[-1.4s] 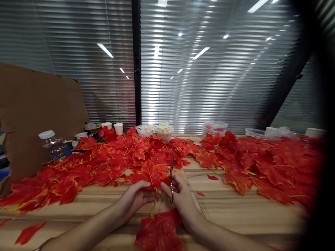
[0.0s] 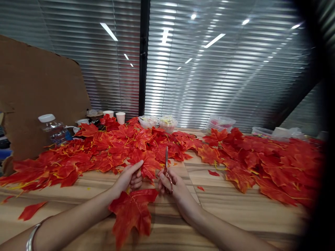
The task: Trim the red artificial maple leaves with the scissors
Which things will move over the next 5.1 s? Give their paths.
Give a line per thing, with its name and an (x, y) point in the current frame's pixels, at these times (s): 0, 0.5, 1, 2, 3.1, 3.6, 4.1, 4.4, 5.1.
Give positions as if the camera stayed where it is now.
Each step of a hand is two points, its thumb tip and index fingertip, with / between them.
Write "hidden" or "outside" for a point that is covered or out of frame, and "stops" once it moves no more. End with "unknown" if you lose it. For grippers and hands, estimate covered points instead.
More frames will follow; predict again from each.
rose-gold scissors: (167, 171) (162, 173) (162, 173) (163, 174) (165, 174) (166, 173) (167, 173) (166, 173) (182, 161)
left hand: (143, 160)/(137, 175) (143, 162)/(131, 180) (146, 164)/(132, 179) (150, 169)/(135, 183) (152, 170)/(139, 184) unknown
right hand: (160, 173)/(160, 177) (162, 173)/(154, 181) (161, 175)/(155, 182) (160, 177)/(155, 183) (161, 176)/(157, 184) (161, 175)/(160, 181) (161, 176)/(160, 182) (160, 177)/(161, 184) (181, 157)/(178, 166)

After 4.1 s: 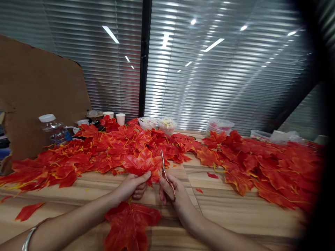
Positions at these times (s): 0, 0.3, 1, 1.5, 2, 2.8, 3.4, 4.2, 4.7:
rose-gold scissors: (165, 175) (165, 175) (181, 163) (162, 175) (162, 173) (162, 174) (162, 177) (158, 184) (158, 183)
red artificial maple sprig with two leaves: (136, 197) (136, 197) (137, 198) (135, 197) (135, 197) (136, 199) (133, 198) (130, 193) (130, 192)
left hand: (151, 171)/(138, 185) (151, 171)/(137, 185) (152, 174)/(138, 186) (148, 169)/(135, 184) (148, 170)/(136, 185) (149, 171)/(137, 183) (147, 170)/(134, 182) (140, 162)/(129, 179) (140, 161)/(129, 179)
right hand: (160, 177)/(159, 183) (159, 178)/(160, 186) (180, 159)/(177, 168) (165, 173)/(157, 189) (162, 174)/(158, 182) (168, 169)/(159, 182) (170, 170)/(156, 187) (158, 185)/(152, 196) (156, 186)/(154, 196)

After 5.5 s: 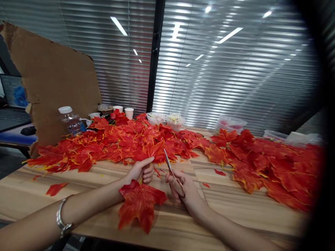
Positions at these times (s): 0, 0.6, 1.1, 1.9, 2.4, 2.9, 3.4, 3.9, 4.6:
rose-gold scissors: (172, 172) (170, 176) (169, 179) (172, 176) (170, 175) (170, 177) (170, 177) (171, 175) (171, 174)
red artificial maple sprig with two leaves: (143, 180) (147, 178) (148, 178) (152, 184) (152, 181) (150, 180) (149, 180) (150, 183) (149, 185)
left hand: (154, 157)/(145, 172) (153, 156)/(153, 164) (154, 159)/(153, 169) (158, 165)/(164, 168) (157, 160)/(161, 163) (157, 160)/(160, 164) (156, 161)/(159, 165) (161, 165)/(164, 172) (161, 166)/(162, 175)
right hand: (167, 175)/(166, 181) (169, 176)/(163, 185) (164, 182)/(163, 189) (167, 181)/(168, 187) (167, 180)/(165, 187) (165, 182)/(167, 188) (165, 182)/(166, 188) (170, 177)/(166, 185) (170, 176)/(166, 185)

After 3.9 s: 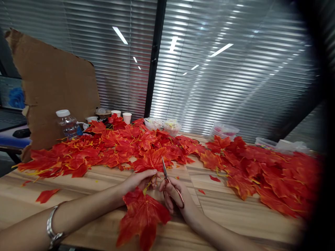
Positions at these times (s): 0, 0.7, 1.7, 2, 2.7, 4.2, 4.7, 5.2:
red artificial maple sprig with two leaves: (146, 189) (145, 190) (142, 191) (142, 191) (141, 192) (135, 187) stops
left hand: (157, 170)/(160, 178) (157, 172)/(158, 180) (156, 174)/(154, 183) (156, 175)/(154, 183) (157, 177)/(154, 183) (149, 175)/(143, 182) stops

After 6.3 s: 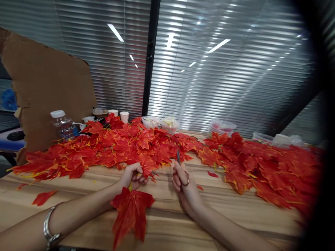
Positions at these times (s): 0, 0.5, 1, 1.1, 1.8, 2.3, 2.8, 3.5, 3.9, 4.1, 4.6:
rose-gold scissors: (179, 166) (171, 169) (167, 172) (164, 173) (169, 172) (169, 172) (170, 172) stops
red artificial maple sprig with two leaves: (133, 185) (132, 186) (141, 181) (143, 180) (148, 176) (149, 174) (150, 174) (150, 173) (146, 174) (143, 189) (145, 197)
left hand: (142, 171)/(135, 176) (143, 169)/(137, 176) (147, 163)/(147, 171) (149, 163)/(150, 168) (150, 165)/(154, 165) (150, 167)/(152, 165) (148, 163)/(150, 163) (149, 163)/(149, 162) (147, 162)/(148, 169) (152, 169)/(153, 175) (161, 194)/(161, 182)
right hand: (178, 164)/(175, 174) (173, 164)/(168, 176) (173, 167)/(160, 181) (167, 171)/(158, 183) (161, 178)/(163, 180) (161, 177)/(163, 180) (161, 176)/(162, 178) (162, 176)/(162, 179) (162, 175)/(163, 177) stops

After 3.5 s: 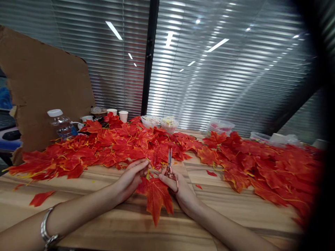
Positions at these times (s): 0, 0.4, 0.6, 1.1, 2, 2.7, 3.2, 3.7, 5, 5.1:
red artificial maple sprig with two leaves: (150, 173) (146, 173) (142, 189) (144, 197) (145, 203) (143, 203) (144, 200) (143, 200) (145, 186) (145, 183)
left hand: (149, 162)/(149, 162) (147, 162)/(148, 168) (152, 169)/(153, 174) (161, 194)/(161, 181) (163, 204)/(160, 194) (161, 196)/(157, 188) (160, 194)/(157, 187) (161, 195)/(159, 188) (153, 165)/(154, 177) (150, 162)/(151, 173)
right hand: (161, 176)/(162, 179) (162, 175)/(163, 176) (162, 174)/(163, 176) (163, 174)/(165, 176) (162, 173)/(164, 176) (166, 170)/(165, 173) (163, 175)/(162, 172) (165, 172)/(165, 172) (162, 173)/(159, 182) (163, 172)/(158, 179)

